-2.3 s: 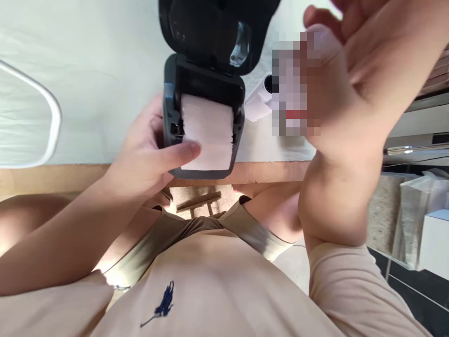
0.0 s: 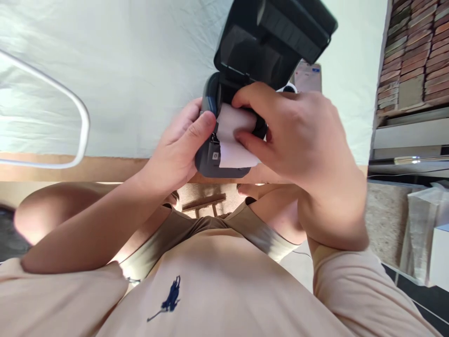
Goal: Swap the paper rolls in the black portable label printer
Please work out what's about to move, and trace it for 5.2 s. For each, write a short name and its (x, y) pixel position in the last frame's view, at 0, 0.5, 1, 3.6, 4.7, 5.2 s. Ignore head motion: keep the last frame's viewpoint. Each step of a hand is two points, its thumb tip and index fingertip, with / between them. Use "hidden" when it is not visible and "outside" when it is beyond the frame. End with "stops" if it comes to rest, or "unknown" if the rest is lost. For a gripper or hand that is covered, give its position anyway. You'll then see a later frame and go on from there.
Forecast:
black portable label printer: (228, 129) (222, 120) (224, 118) (225, 116) (221, 118) (227, 126)
white paper roll with narrow core: (236, 129) (263, 101) (287, 76) hidden (301, 68) (301, 68)
white paper roll with wide core: (289, 89) (289, 89) (289, 89) (229, 155) (216, 157) hidden
left hand: (211, 107)/(227, 106) (189, 87)/(226, 102) (205, 92)/(227, 93) (228, 152)/(216, 104) unknown

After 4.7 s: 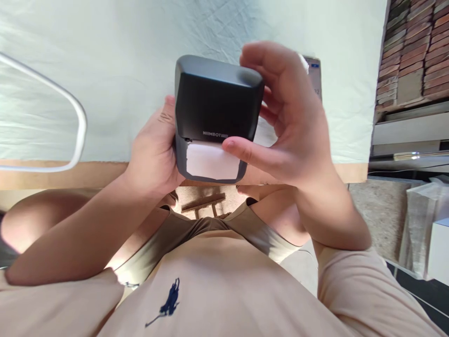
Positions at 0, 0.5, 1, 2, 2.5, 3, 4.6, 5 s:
black portable label printer: (216, 120) (223, 128) (228, 134) (201, 109) (202, 109) (213, 128) (214, 118) (213, 130)
white paper roll with narrow core: (302, 64) (302, 64) (302, 64) (302, 64) (286, 53) (229, 99) (217, 154) (204, 181)
white paper roll with wide core: (213, 161) hidden hidden (269, 106) stops
right hand: (224, 142)/(239, 54) (259, 107)/(258, 102) unknown

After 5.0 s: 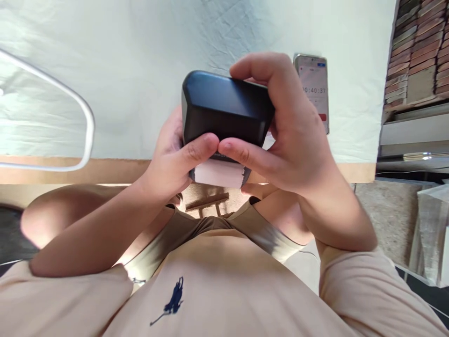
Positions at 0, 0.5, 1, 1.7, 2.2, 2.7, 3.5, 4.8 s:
black portable label printer: (224, 126) (216, 115) (231, 118) (227, 132) (225, 121) (200, 115) (202, 128) (201, 127)
white paper roll with narrow core: (219, 173) (217, 144) (234, 122) (240, 129) hidden (306, 64) stops
white paper roll with wide core: (276, 105) (276, 105) (276, 105) (276, 105) (276, 105) (276, 105) (276, 105) (242, 102)
right hand: (215, 144)/(220, 91) (246, 112)/(239, 61) (268, 80)/(285, 64) (247, 131)/(232, 110) (306, 62)/(315, 41) (291, 84)/(296, 49) (290, 86)/(285, 77) (229, 108)/(234, 106)

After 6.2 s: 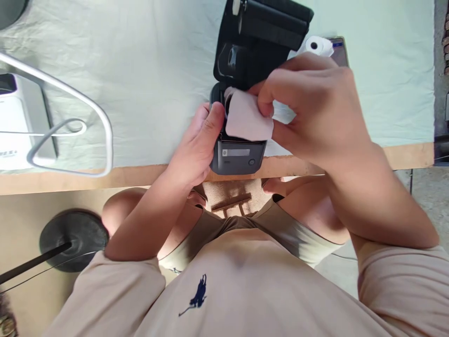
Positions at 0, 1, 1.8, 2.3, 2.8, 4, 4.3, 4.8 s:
black portable label printer: (237, 136) (239, 121) (234, 126) (237, 123) (239, 130) (228, 120) stops
white paper roll with narrow core: (316, 48) (316, 48) (316, 48) (316, 48) (316, 48) (316, 48) (316, 48) (305, 59)
white paper roll with wide core: (247, 113) (240, 139) (235, 156) (232, 143) (240, 132) (282, 98) (281, 98) (276, 104)
left hand: (215, 95)/(233, 111) (243, 144)/(233, 107) (194, 85)/(234, 100) (212, 91)/(237, 97) (216, 100)/(241, 108) (190, 87)/(225, 103) (188, 87)/(222, 103) (189, 88)/(223, 96)

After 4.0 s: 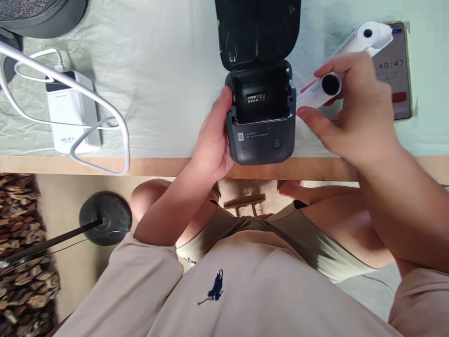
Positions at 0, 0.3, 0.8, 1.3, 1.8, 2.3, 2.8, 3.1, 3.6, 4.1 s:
black portable label printer: (261, 114) (261, 114) (258, 114) (264, 119) (262, 122) (271, 120) (268, 125) (273, 119) (278, 119) (280, 127)
white paper roll with narrow core: (361, 43) (361, 43) (351, 49) (356, 61) (274, 126) (271, 151) (263, 161) (270, 149) (277, 122) (279, 129)
white paper roll with wide core: (318, 93) (315, 93) (308, 100) stops
left hand: (226, 79)/(260, 96) (224, 80)/(256, 96) (225, 80)/(257, 90) (235, 84)/(258, 93) (247, 96)/(256, 91) (273, 132)/(259, 87) (268, 116)/(268, 99) (240, 84)/(268, 97) (246, 84)/(273, 94) (270, 98)/(285, 93)
right hand: (296, 116)/(310, 79) (305, 112)/(298, 87) (333, 76)/(353, 26) (319, 93)/(326, 32) (276, 137)/(278, 135) (311, 100)/(309, 63) (277, 142)/(274, 91) (288, 120)/(278, 76) (328, 66)/(331, 60) (285, 130)/(280, 105)

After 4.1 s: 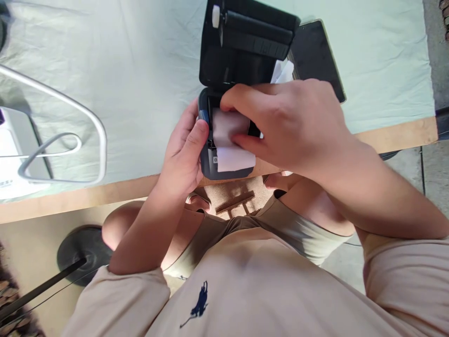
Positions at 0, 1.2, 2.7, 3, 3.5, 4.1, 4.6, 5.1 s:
black portable label printer: (224, 134) (211, 126) (216, 136) (219, 132) (221, 131) (221, 131) (216, 137) (215, 124)
white paper roll with narrow core: (232, 134) (291, 83) hidden hidden (261, 129) (261, 129) hidden hidden
white paper roll with wide core: (282, 72) (282, 72) (223, 95) (225, 124) (224, 136) (226, 161) (219, 173) (214, 161)
left hand: (203, 110)/(220, 102) (168, 103)/(201, 108) (181, 101)/(202, 105) (189, 105)/(208, 111) (227, 144)/(204, 94) (221, 154)/(200, 105) (211, 131)/(215, 114) (173, 106)/(209, 101)
right hand: (236, 134)/(226, 111) (264, 113)/(266, 88) (236, 59)/(208, 83) (230, 110)/(219, 119) (248, 74)/(246, 73) (285, 4)/(251, 43) (212, 152)/(193, 102) (205, 139)/(196, 68)

